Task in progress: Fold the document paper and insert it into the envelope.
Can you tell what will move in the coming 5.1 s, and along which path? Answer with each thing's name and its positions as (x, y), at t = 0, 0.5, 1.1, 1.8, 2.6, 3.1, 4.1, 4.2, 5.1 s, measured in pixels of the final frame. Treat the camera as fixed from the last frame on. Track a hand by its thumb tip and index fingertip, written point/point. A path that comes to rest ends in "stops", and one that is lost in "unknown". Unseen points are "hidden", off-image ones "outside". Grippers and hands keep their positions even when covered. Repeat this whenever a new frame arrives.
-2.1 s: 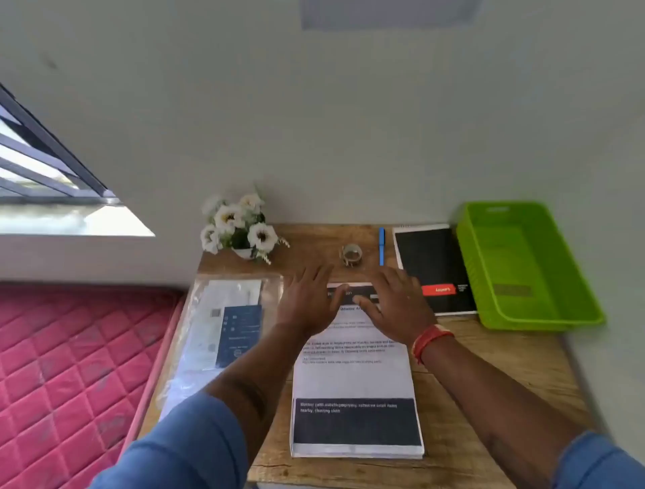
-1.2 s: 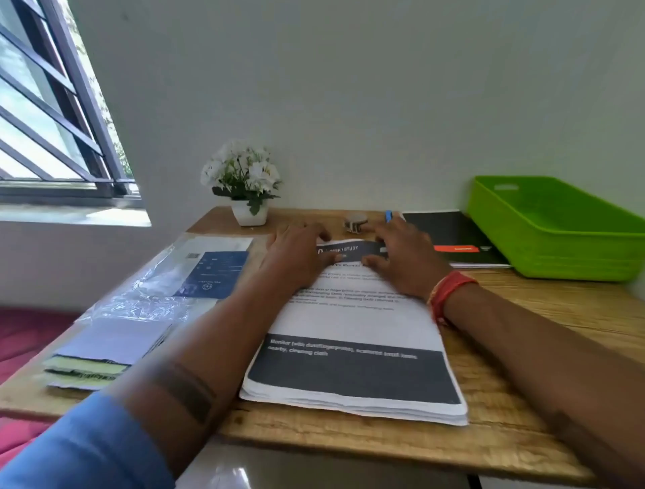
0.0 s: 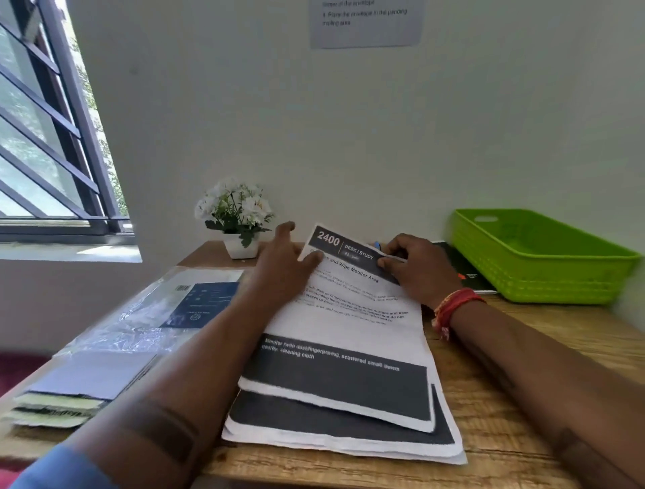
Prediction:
printed document sheet: (348, 318) (324, 314) (332, 313) (343, 320) (349, 318) stops
left hand: (320, 251)/(296, 226) (331, 271)/(324, 273) (332, 276)/(343, 273) (349, 283)/(361, 277) (347, 282)/(359, 276) (347, 283)/(360, 276) (345, 281)/(352, 277) stops
right hand: (380, 261)/(386, 259) (387, 272)/(388, 271) (364, 288)/(364, 289) (360, 295)/(371, 290) (372, 318)/(384, 309) (380, 330)/(389, 317) (377, 288)/(363, 290) (373, 283)/(359, 286) (356, 277)/(357, 272)

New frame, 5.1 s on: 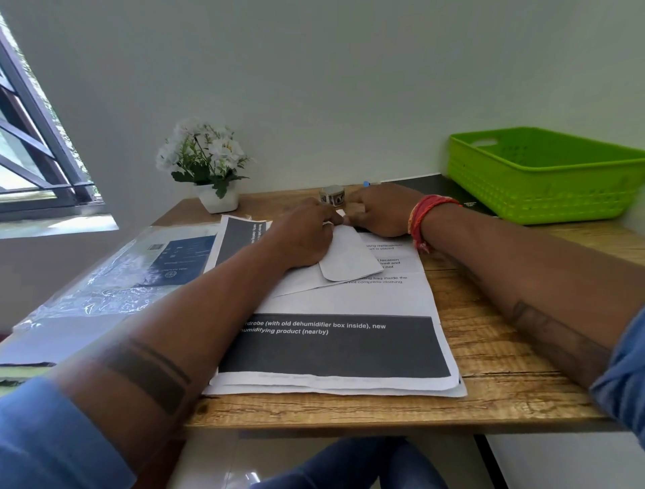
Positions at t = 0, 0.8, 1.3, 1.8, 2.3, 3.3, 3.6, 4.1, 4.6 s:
printed document sheet: (339, 258) (339, 257) (340, 257) (339, 257) (340, 260) (312, 260) stops
left hand: (328, 222)/(340, 217) (327, 222)/(339, 216) (327, 224)/(338, 217) (325, 222)/(330, 217) (328, 223)/(329, 221) (309, 210)/(304, 189) (314, 222)/(310, 224) (313, 223)/(316, 216) (313, 225)/(315, 216)
right hand: (344, 217)/(346, 212) (364, 256)/(345, 204) (355, 251)/(344, 208) (340, 209)/(346, 212) (334, 205)/(345, 207) (329, 228)/(329, 224) (326, 231)/(329, 227) (329, 232)/(340, 226) (338, 266)/(352, 252)

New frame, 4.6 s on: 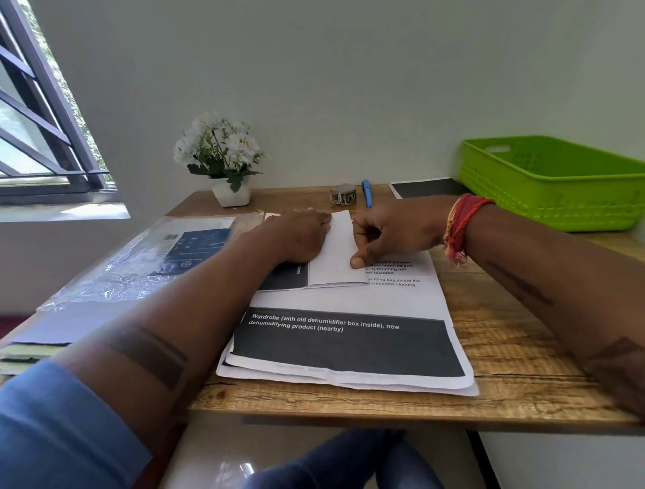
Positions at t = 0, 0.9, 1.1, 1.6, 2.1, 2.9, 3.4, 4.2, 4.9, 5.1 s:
printed document sheet: (328, 257) (331, 256) (330, 254) (330, 256) (331, 255) (345, 257) (335, 242) (325, 240) (331, 250) (333, 250)
left hand: (324, 223)/(326, 214) (325, 222)/(324, 223) (324, 222)/(322, 226) (324, 222)/(323, 222) (324, 223)/(324, 221) (342, 222)/(337, 205) (335, 218)/(338, 219) (313, 218)/(316, 202) (323, 224)/(337, 216) (324, 224)/(336, 214)
right hand: (350, 265)/(364, 251) (368, 220)/(344, 217) (365, 220)/(341, 215) (346, 232)/(349, 207) (362, 272)/(346, 223) (353, 210)/(358, 203) (352, 197)/(350, 195) (343, 227)/(344, 226) (337, 231)/(352, 224) (343, 243)/(356, 231)

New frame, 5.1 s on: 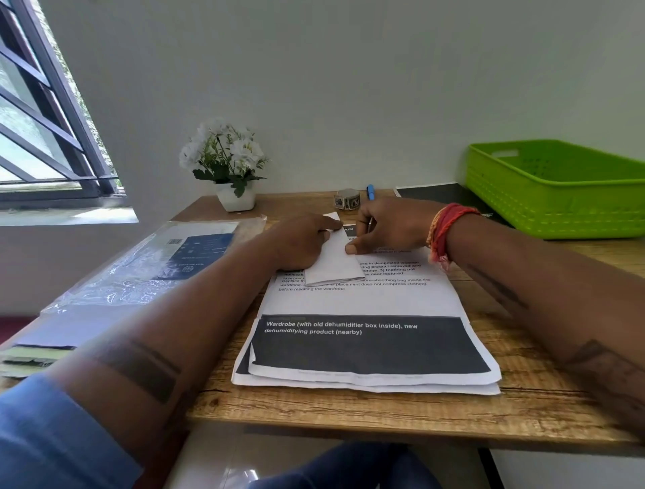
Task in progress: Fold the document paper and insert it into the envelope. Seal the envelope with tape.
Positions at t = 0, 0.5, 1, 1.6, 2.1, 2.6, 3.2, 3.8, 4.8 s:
printed document sheet: (334, 256) (335, 255) (336, 256) (336, 255) (334, 255) (333, 254) (307, 241) stops
white envelope with yellow-lined flap: (91, 318) (91, 318) (91, 318) (91, 318) (91, 318) (91, 318) (91, 318) outside outside
left hand: (326, 229)/(339, 219) (327, 229)/(339, 219) (327, 229)/(334, 219) (324, 229)/(330, 218) (324, 227)/(330, 217) (324, 224)/(330, 217) (100, 300)/(132, 294) (2, 362)/(37, 315) outside
right hand: (345, 249)/(359, 237) (368, 280)/(365, 251) (354, 234)/(340, 235) (338, 218)/(340, 224) (343, 251)/(350, 214) (353, 270)/(348, 234) (127, 348)/(135, 310) (47, 354)/(66, 347) outside

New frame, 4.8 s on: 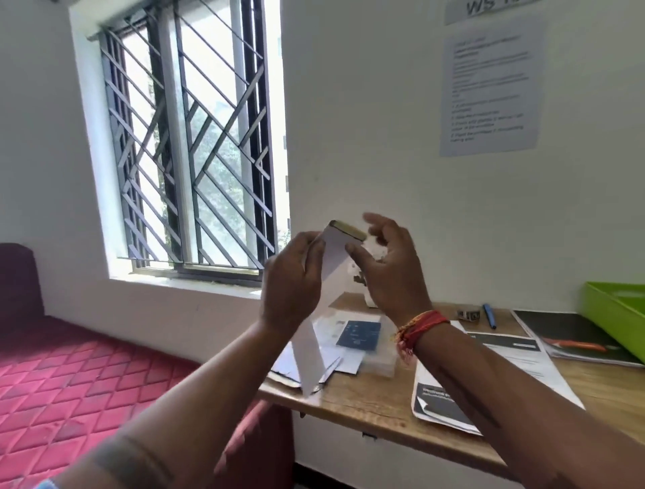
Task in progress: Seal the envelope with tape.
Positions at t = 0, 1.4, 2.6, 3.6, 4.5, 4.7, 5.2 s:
printed document sheet: (456, 327) (480, 357) (485, 329) (496, 311) (471, 334) (470, 331) (476, 329)
white envelope with yellow-lined flap: (321, 297) (384, 339) (397, 340) (389, 341) stops
left hand: (317, 240)/(324, 241) (471, 356)/(468, 337) (477, 354)/(459, 334) (480, 352)/(469, 335) (483, 352)/(463, 327) (481, 354)/(464, 310) (483, 353)/(467, 305)
right hand: (351, 245)/(360, 222) (459, 319)/(466, 327) (482, 312)/(500, 291) (496, 312)/(497, 299) (469, 327)/(473, 331) (477, 330)/(469, 332) (478, 319)/(481, 328)

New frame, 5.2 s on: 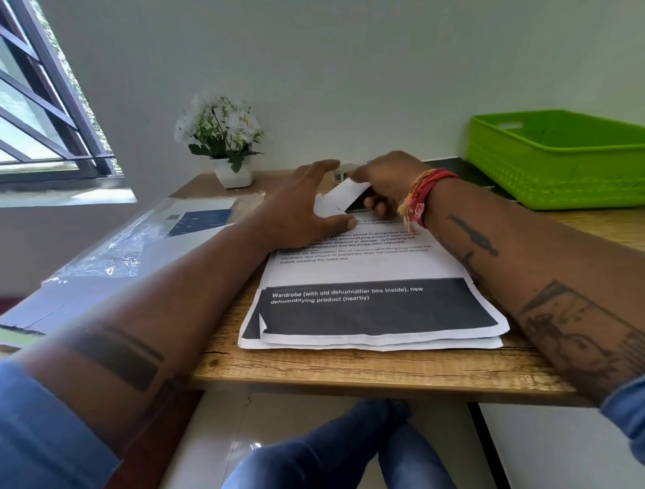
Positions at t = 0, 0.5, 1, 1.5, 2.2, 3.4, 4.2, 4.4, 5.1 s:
white envelope with yellow-lined flap: (222, 234) (221, 234) (222, 231) (224, 231) (235, 226) stops
left hand: (354, 222)/(337, 162) (356, 222)/(338, 159) (355, 224)/(336, 150) (353, 222)/(336, 146) (364, 222)/(349, 151) (339, 218)/(366, 226) (324, 213)/(347, 200) (351, 202)/(341, 206) (356, 201)/(339, 201)
right hand: (352, 180)/(357, 191) (368, 180)/(369, 186) (351, 196)/(358, 203) (338, 178)/(338, 199) (347, 201)/(346, 194) (355, 205)/(354, 202) (355, 223)/(379, 218) (358, 227)/(376, 222) (359, 227)/(373, 223)

